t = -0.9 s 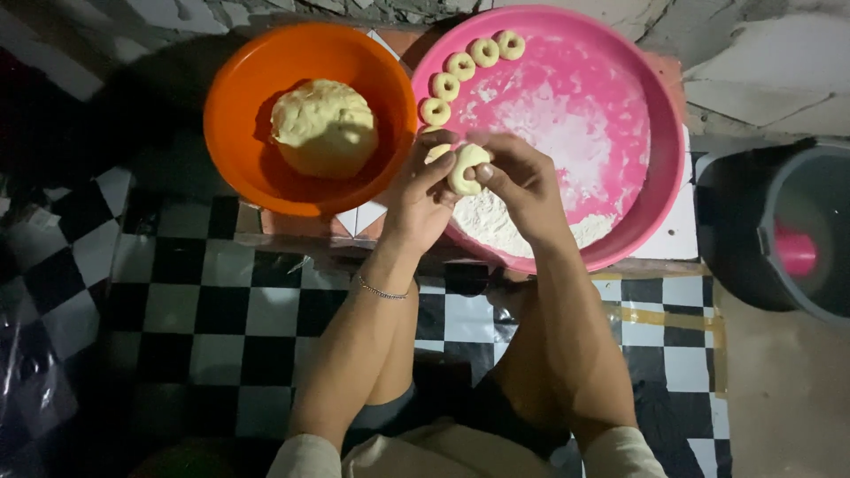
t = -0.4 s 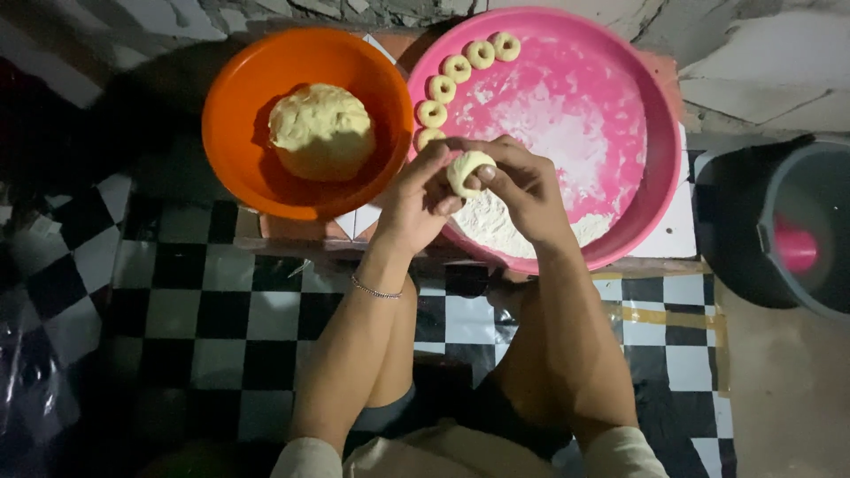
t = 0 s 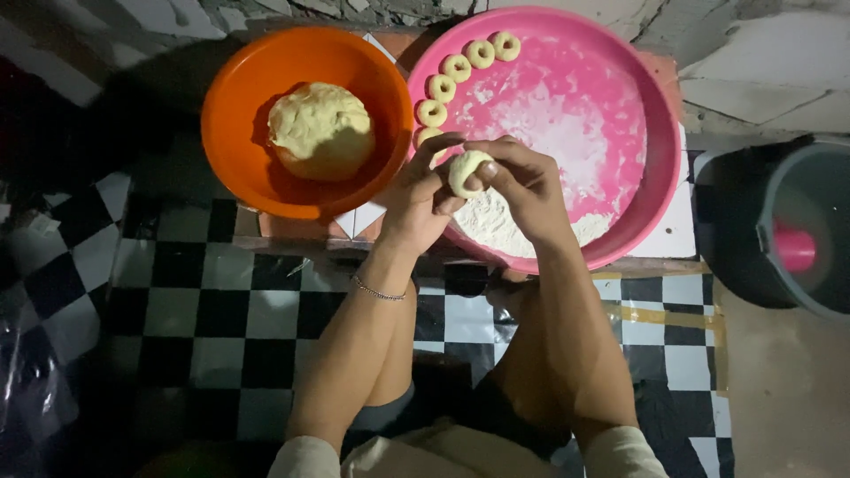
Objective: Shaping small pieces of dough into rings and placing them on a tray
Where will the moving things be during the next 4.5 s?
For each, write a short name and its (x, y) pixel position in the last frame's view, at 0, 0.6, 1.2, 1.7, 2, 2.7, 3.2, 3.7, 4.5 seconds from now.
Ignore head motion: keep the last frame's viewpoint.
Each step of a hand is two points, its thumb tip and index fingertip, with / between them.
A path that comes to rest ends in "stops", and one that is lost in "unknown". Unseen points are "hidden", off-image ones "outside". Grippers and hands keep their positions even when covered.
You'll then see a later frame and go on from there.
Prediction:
left hand: (456, 162)/(458, 137) (448, 154)/(455, 138) (445, 151)/(454, 133) (457, 167)/(462, 124) (455, 179)/(450, 108) (454, 172)/(461, 141) (456, 160)/(464, 131) (453, 153)/(460, 133) (434, 143)/(448, 129)
right hand: (477, 167)/(465, 148) (476, 169)/(461, 148) (473, 169)/(464, 140) (480, 170)/(472, 156) (488, 158)/(473, 141) (485, 161)/(479, 137) (480, 177)/(469, 153) (482, 172)/(471, 153) (471, 171)/(460, 151)

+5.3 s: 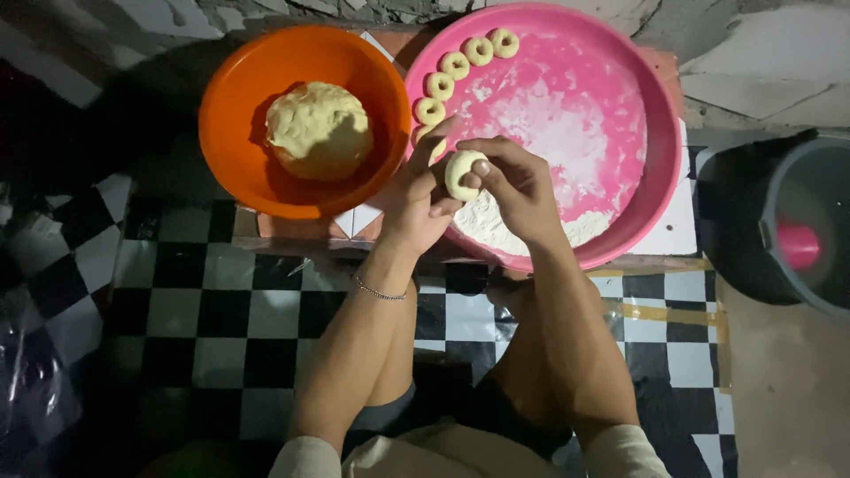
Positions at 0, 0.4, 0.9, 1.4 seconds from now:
left hand: (452, 163)/(452, 122) (434, 148)/(449, 124) (444, 163)/(448, 124) (441, 159)/(443, 114)

